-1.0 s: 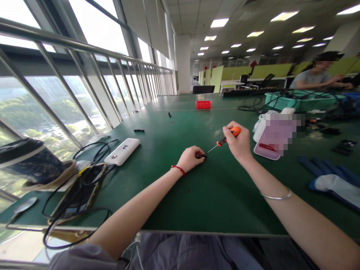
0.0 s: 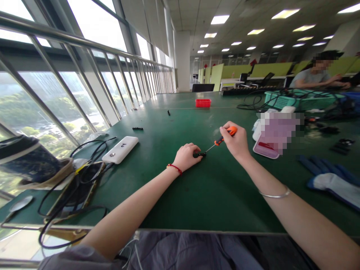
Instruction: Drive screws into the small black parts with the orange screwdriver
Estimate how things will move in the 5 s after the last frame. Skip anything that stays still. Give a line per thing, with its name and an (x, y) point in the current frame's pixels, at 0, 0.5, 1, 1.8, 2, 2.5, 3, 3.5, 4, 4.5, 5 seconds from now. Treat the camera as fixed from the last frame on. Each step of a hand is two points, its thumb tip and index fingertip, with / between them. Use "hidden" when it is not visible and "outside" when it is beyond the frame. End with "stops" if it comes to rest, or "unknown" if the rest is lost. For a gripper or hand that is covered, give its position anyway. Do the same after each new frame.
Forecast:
orange and black screwdriver: (221, 140) (222, 139) (219, 136) (216, 136) (216, 140) (214, 138) (213, 137) (216, 140) (215, 140) (212, 137) (215, 141)
left hand: (201, 157)/(201, 154) (199, 156)/(199, 154) (199, 155)/(199, 154) (195, 153)/(196, 152) stops
right hand: (221, 128)/(225, 136) (221, 131)/(225, 136) (218, 133)/(220, 128) (215, 134)/(218, 126) (215, 131)/(216, 134) (213, 135)/(215, 129) (211, 137)/(216, 127) (212, 133)/(215, 132) (212, 136)/(214, 132) (210, 137)/(215, 127) (209, 135)/(213, 132)

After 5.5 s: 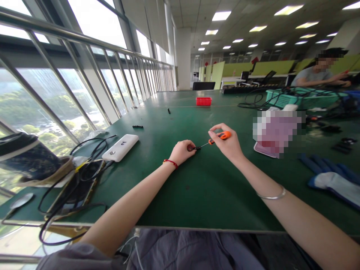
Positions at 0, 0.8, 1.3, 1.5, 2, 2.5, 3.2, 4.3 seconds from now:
right hand: (210, 133)/(212, 133) (210, 135)/(212, 131) (212, 136)/(214, 144) (211, 137)/(213, 145) (209, 139)/(211, 137) (208, 140)/(212, 127) (208, 139)/(209, 129) (208, 137)/(208, 144)

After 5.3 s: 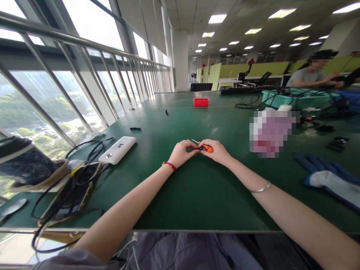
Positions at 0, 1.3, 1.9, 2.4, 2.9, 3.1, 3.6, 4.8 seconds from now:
orange and black screwdriver: (204, 146) (204, 148) (204, 148) (216, 140) (214, 141) stops
right hand: (200, 152)/(199, 149) (201, 152)/(199, 149) (201, 152)/(198, 150) (214, 133)/(218, 140) (212, 135)/(216, 141) (212, 135)/(215, 141) (213, 134)/(216, 141) (207, 137)/(211, 129)

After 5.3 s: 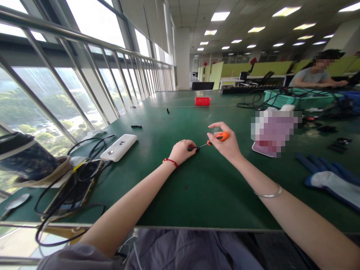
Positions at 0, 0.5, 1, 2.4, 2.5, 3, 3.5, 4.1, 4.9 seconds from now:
orange and black screwdriver: (214, 140) (218, 135) (208, 144) (214, 143) (214, 143) (214, 143) (215, 143) (214, 143) (218, 137)
small black plastic part: (193, 149) (194, 147) (196, 149) (146, 141) (147, 141) (147, 142) (146, 141) (150, 141) (195, 150)
left hand: (195, 150)/(195, 150) (194, 146)/(194, 146) (197, 150)/(198, 149) (147, 138)/(143, 139) (147, 139)/(143, 139) (147, 140)/(143, 140) (147, 139)/(144, 139) (150, 141)/(149, 142) (198, 153)/(200, 152)
right hand: (209, 136)/(210, 130) (211, 133)/(210, 137) (204, 149)/(202, 148) (211, 148)/(209, 146) (211, 148)/(209, 146) (211, 148)/(209, 146) (210, 149)/(209, 146) (208, 148)/(208, 145) (217, 130)/(222, 137)

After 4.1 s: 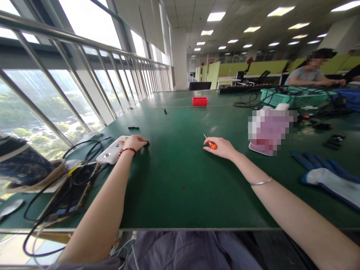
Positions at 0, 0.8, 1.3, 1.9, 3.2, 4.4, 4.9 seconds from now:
small black plastic part: (146, 143) (192, 150) stops
left hand: (147, 142)/(146, 144) (195, 154)/(196, 152) (194, 153)/(194, 152) stops
right hand: (205, 148)/(204, 146) (212, 131)/(217, 137) (209, 131)/(215, 138) (208, 134)/(210, 128) (206, 137)/(208, 128) (206, 136)/(209, 125) (205, 134)/(207, 131)

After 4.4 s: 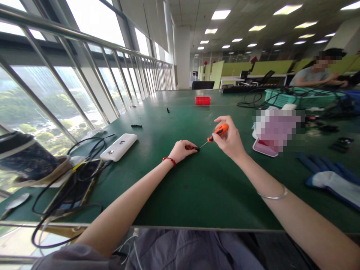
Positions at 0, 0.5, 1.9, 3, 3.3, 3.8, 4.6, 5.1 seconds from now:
orange and black screwdriver: (214, 136) (215, 140) (215, 140) (211, 140) (212, 141) (210, 139) (209, 137) (211, 143)
right hand: (211, 135)/(214, 124) (210, 134)/(212, 130) (213, 133)/(217, 142) (207, 137)/(210, 130) (206, 137)/(210, 134) (207, 138)/(209, 129) (206, 139)/(210, 125) (203, 139)/(207, 127)

